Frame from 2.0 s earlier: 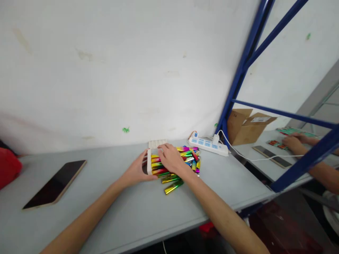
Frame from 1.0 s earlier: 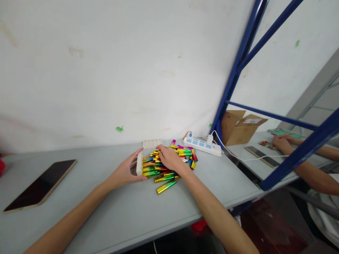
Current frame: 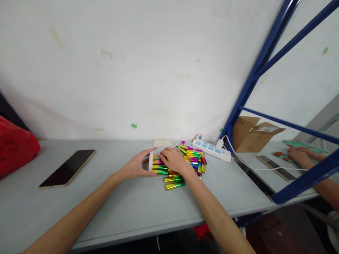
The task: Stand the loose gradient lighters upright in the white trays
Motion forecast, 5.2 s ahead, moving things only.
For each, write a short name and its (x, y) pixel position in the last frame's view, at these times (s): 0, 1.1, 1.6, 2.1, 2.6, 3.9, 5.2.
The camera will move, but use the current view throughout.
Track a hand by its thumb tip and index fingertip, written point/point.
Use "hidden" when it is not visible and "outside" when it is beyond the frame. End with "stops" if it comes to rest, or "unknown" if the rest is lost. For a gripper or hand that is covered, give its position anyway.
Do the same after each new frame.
white slotted tray: (151, 161) (151, 161) (151, 163) (143, 161) (144, 160) (148, 150) (142, 142)
bunch of gradient lighters: (160, 166) (159, 166) (157, 171) (155, 168) (154, 169) (164, 166) (164, 166)
left hand: (156, 174)/(157, 149) (155, 176)/(156, 149) (152, 175)/(156, 148) (144, 173)/(150, 147) (146, 172)/(150, 146) (147, 159)/(147, 156) (163, 144)/(160, 144)
right hand: (160, 155)/(161, 155) (156, 160)/(155, 158) (153, 161)/(152, 158) (156, 161)/(154, 158) (151, 163)/(149, 162) (164, 151)/(164, 147) (166, 150)/(166, 150)

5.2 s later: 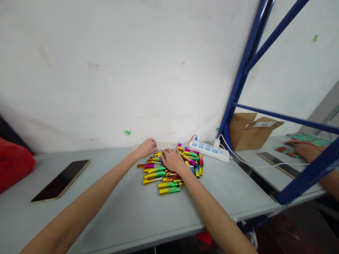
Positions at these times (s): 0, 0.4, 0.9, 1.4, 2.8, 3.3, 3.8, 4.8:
white slotted tray: (137, 150) (137, 155) (137, 186) (129, 193) (145, 176) (145, 177) (143, 176) (139, 177)
white slotted tray: (163, 146) (143, 149) stops
magenta-gold lighter: hidden hidden hidden hidden (154, 156) (140, 165) (139, 165) (130, 166)
left hand: (158, 149)/(156, 150) (126, 161)/(123, 162) (123, 199)/(130, 179) (111, 209)/(123, 184) (135, 187)/(140, 170) (130, 191)/(133, 172) (130, 189)/(133, 173) (130, 187)/(132, 173)
right hand: (160, 156)/(162, 155) (161, 156)/(162, 156) (178, 150)/(181, 149) (185, 162)/(184, 160) (151, 151)/(156, 162) (136, 161)/(147, 171) (135, 163)/(141, 170) (129, 168)/(135, 164)

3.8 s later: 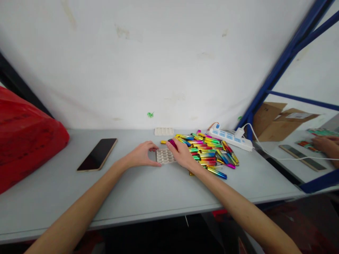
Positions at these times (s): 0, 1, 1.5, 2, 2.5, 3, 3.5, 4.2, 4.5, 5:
magenta-gold lighter: (173, 145) (159, 145) (159, 145) (159, 145) (159, 145) (159, 145) (159, 145) (159, 145) hidden hidden
blue-gold lighter: hidden hidden (189, 139) (188, 137) (188, 140) (176, 142) (167, 143) (162, 146) stops
right hand: (167, 143)/(170, 150) (157, 147)/(161, 145) (185, 142)/(186, 139) (180, 131)/(179, 138) (174, 137)/(180, 147) (168, 141)/(169, 146) (161, 143)/(164, 146) (162, 144)/(165, 144) (189, 139)/(189, 137) (186, 132)/(187, 130)

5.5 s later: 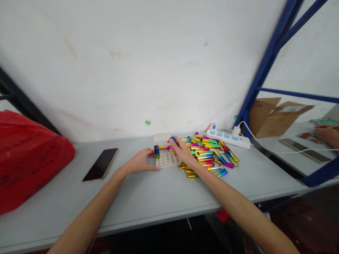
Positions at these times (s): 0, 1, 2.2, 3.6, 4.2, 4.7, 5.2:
white slotted tray: (168, 159) (164, 162) (160, 163) (166, 161) (166, 162) (163, 162) (162, 165)
blue-gold lighter: (179, 139) (165, 150) (157, 154) stops
green-gold lighter: hidden hidden hidden (172, 151) (172, 152) (167, 154) (157, 157)

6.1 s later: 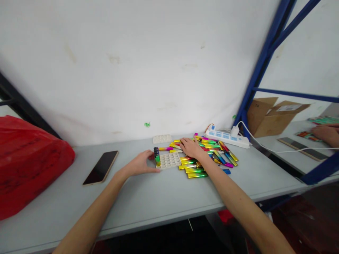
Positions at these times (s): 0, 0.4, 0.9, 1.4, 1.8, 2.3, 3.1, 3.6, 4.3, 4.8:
white slotted tray: (169, 161) (169, 161) (169, 161) (169, 161) (168, 162) (165, 164) (163, 166) (169, 160) stops
silver-gold lighter: hidden (183, 143) (180, 138) (176, 143) (173, 148) (165, 154) (158, 162) (155, 162) stops
right hand: (180, 144)/(179, 140) (182, 143)/(183, 143) (179, 136)/(180, 139) (172, 139)/(172, 143) (167, 147)/(174, 153) (160, 155)/(163, 158) (156, 164)/(160, 158) (174, 147)/(175, 148) (182, 142)/(180, 141) (175, 137)/(175, 141)

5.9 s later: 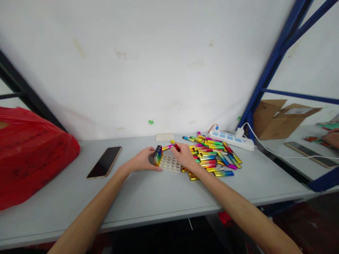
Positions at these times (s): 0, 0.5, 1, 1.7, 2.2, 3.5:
red-gold lighter: (177, 147) (170, 152) (165, 151) stops
magenta-gold lighter: (167, 147) hidden hidden (173, 148) (176, 140) (176, 145)
right hand: (170, 146)/(175, 153) (165, 148)/(169, 153) (163, 154)/(166, 153) (172, 151)/(172, 148) (173, 140)/(173, 141) (177, 137)/(173, 150)

